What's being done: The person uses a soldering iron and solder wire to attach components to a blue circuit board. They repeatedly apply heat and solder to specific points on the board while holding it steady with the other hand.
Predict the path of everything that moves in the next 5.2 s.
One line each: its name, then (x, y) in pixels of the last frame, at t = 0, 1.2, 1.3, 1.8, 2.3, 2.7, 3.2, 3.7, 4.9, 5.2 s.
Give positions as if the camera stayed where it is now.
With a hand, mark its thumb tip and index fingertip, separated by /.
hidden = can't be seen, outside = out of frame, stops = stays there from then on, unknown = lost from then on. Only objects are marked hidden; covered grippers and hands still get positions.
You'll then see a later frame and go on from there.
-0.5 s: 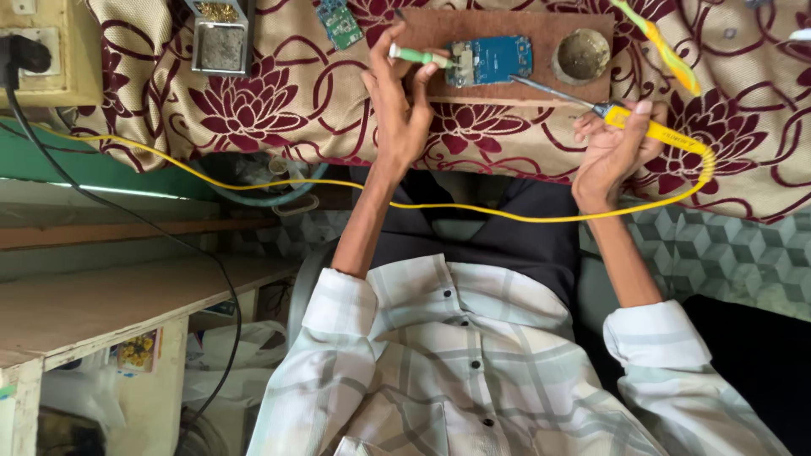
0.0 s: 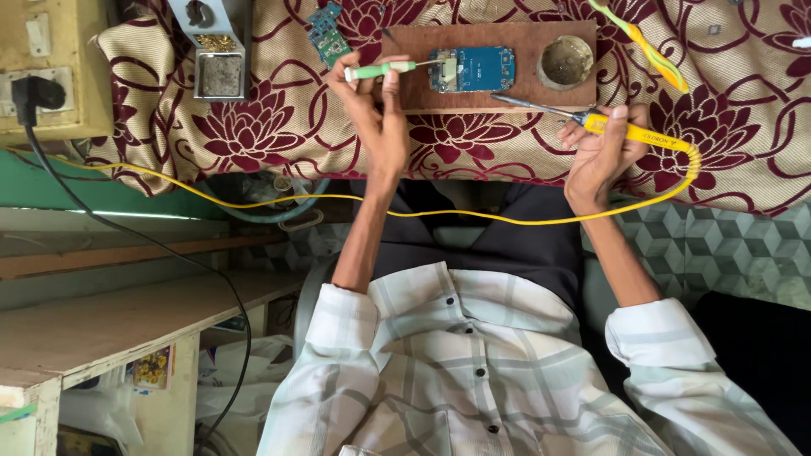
yellow soldering iron: (598, 123) (601, 127) (602, 128) (608, 128) (601, 130) (611, 110) (606, 114) stops
green-handled screwdriver: (384, 68) (412, 44) (420, 39) (434, 32) (396, 53) (386, 47) (386, 47) (383, 51) (384, 54) (384, 59)
left hand: (389, 72)/(360, 55) (428, 58)/(393, 1) (437, 57)/outside (431, 55)/outside (401, 62)/(365, 8) (395, 58)/(344, 13) (399, 48)/(344, 11) (399, 55)/(343, 16) (396, 63)/(343, 19) (395, 62)/(341, 20)
right hand: (624, 111)/(612, 120) (626, 114)/(611, 124) (626, 114)/(613, 124) (632, 117)/(619, 122) (600, 131)/(614, 117) (627, 113)/(620, 103) (620, 114)/(616, 107) stops

